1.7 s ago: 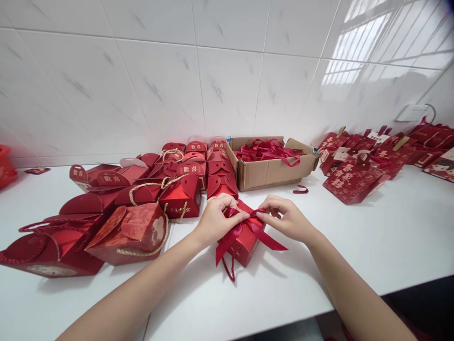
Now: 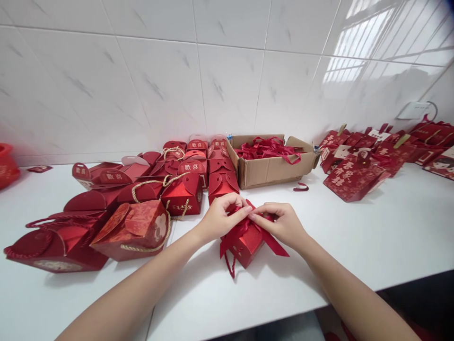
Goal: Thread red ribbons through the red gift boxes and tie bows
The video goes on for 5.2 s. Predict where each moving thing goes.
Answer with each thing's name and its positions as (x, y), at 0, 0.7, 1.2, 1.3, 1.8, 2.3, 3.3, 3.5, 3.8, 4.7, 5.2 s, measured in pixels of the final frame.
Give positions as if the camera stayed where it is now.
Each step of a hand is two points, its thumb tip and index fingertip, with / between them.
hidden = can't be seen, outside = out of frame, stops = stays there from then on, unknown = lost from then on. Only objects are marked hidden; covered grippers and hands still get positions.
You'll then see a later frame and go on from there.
red gift box with red cord handle: (245, 240) (244, 240) (247, 241) (247, 241) (246, 247) (248, 254) (251, 250) (253, 251) (253, 251) (240, 230) (241, 231)
red satin ribbon: (250, 220) (249, 217) (246, 222) (246, 222) (245, 230) (248, 237) (253, 232) (254, 233) (264, 231) (247, 208) (247, 209)
left hand: (250, 207)/(239, 216) (247, 211)/(232, 212) (246, 209)/(234, 214) (247, 209)/(235, 214) (249, 211)/(233, 220) (253, 221)/(238, 223) (253, 206)/(235, 220) (254, 203)/(243, 215) (263, 231)/(254, 231) (245, 207)/(239, 212) (246, 208)/(242, 212)
right hand: (251, 216)/(248, 220) (253, 215)/(249, 218) (251, 227)/(248, 230) (251, 227)/(248, 230) (251, 232)/(246, 232) (249, 237)/(251, 244) (256, 214)/(251, 219) (260, 208)/(253, 212) (263, 206)/(255, 205) (255, 220)/(271, 228) (262, 223)/(275, 228)

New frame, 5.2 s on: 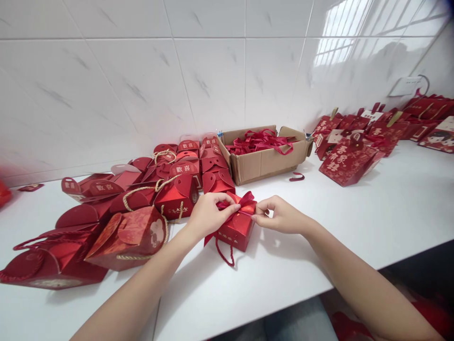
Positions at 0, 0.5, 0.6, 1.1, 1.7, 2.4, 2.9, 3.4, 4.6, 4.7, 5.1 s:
red gift box with red cord handle: (236, 228) (238, 225) (238, 226) (311, 187) (355, 165) (346, 163) stops
red satin ribbon: (240, 206) (243, 202) (243, 203) (315, 174) (359, 153) (355, 152) stops
left hand: (240, 205)/(237, 209) (241, 203)/(236, 208) (242, 203)/(236, 207) (257, 226)/(251, 206) (259, 225)/(252, 208) stops
right hand: (257, 218)/(270, 221) (255, 218)/(262, 200) (257, 232)/(255, 189) (311, 195)/(338, 171) (352, 171)/(377, 170) (347, 178)/(349, 175) (350, 169)/(357, 173) (361, 169)/(361, 170) (348, 169)/(358, 168) stops

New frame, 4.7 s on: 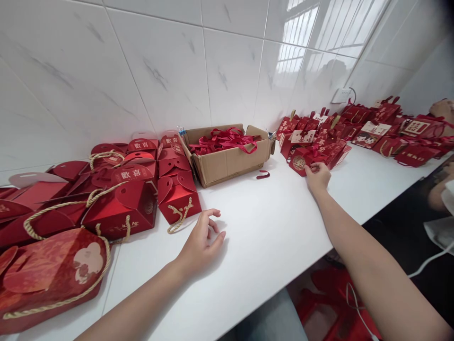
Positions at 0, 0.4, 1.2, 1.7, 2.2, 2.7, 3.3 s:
red gift box with red cord handle: (302, 161) (302, 162) (317, 169) (320, 168) (324, 169) stops
red satin ribbon: (307, 152) (308, 153) (325, 158) stops
left hand: (222, 233)/(219, 217) (222, 234)/(219, 217) (221, 235)/(220, 219) (220, 235)/(221, 220) (221, 237)/(222, 220) (221, 237)/(221, 220) (221, 245)/(225, 237)
right hand: (306, 167)/(311, 167) (306, 167)/(310, 168) (322, 175)/(327, 175) (332, 172)/(336, 172) (338, 177)/(342, 176) (340, 179)/(346, 179) (239, 165)/(249, 171)

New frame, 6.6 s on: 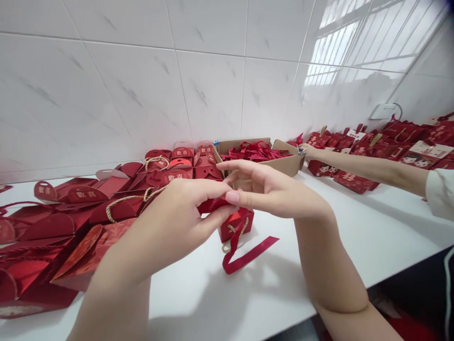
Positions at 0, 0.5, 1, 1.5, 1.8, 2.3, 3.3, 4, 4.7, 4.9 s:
red satin ribbon: (235, 237) (274, 214) (270, 228) (272, 218) (272, 215) (268, 216) (268, 220) (251, 201) (254, 197) (252, 209)
left hand: (232, 205)/(226, 217) (211, 202)/(217, 202) (227, 197)/(238, 199) (243, 198)/(243, 194) (237, 204)/(229, 198) (239, 207)/(233, 202) (233, 195)/(235, 199) (223, 180)/(228, 181) (221, 201)/(216, 192) (217, 201)/(215, 192)
right hand: (230, 202)/(214, 172) (247, 207)/(239, 192) (229, 207)/(242, 206) (247, 195)/(255, 199) (252, 188)/(258, 191) (247, 189)/(251, 194) (242, 200)/(243, 193) (242, 178)/(232, 187) (235, 173)/(244, 184) (228, 193)/(241, 197)

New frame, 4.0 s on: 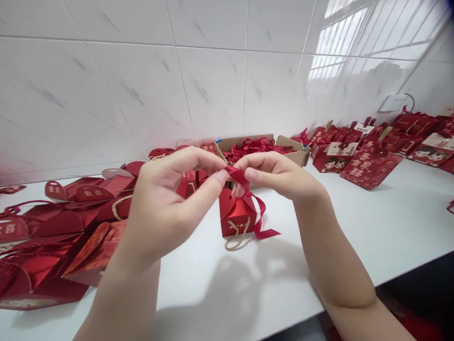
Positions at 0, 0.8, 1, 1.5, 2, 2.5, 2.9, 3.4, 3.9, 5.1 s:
red gift box with gold rope handle: (238, 215) (238, 215) (239, 216) (239, 216) (240, 216) (238, 213) (239, 211) (238, 212) (238, 212) (234, 241)
red satin ribbon: (254, 197) (257, 193) (255, 205) (255, 207) (256, 210) (177, 136) (176, 140) (204, 167) (201, 171) (217, 156)
left hand: (224, 175)/(229, 176) (224, 198)/(218, 189) (219, 198)/(218, 189) (221, 201)/(219, 191) (223, 197)/(218, 200) (132, 130)/(132, 127) (119, 125)/(133, 125) (163, 136)/(158, 133) (165, 140)/(153, 128) (205, 94)/(188, 64)
right hand: (244, 173)/(234, 183) (237, 169)/(247, 181) (231, 190)/(243, 193) (226, 190)/(237, 194) (225, 192)/(235, 198) (261, 213)/(264, 205) (262, 198)/(268, 194) (267, 162)/(259, 163) (286, 138)/(284, 134) (301, 119)/(301, 120)

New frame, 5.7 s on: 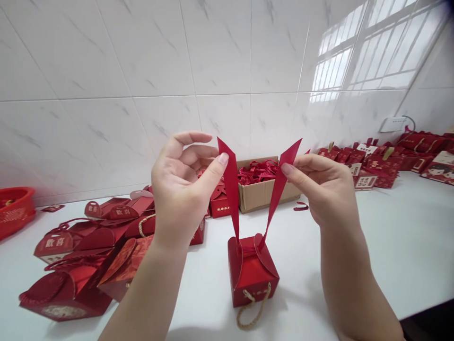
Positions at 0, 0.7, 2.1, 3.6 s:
red gift box with gold rope handle: (253, 272) (256, 272) (258, 274) (264, 267)
red satin ribbon: (233, 194) (239, 193) (244, 192) (276, 192)
left hand: (229, 158)/(215, 144) (236, 156)/(222, 142) (245, 157)/(235, 143) (261, 197)/(270, 194)
right hand: (283, 168)/(283, 168) (290, 163)/(292, 164) (283, 168)/(280, 168) (276, 174)/(260, 177)

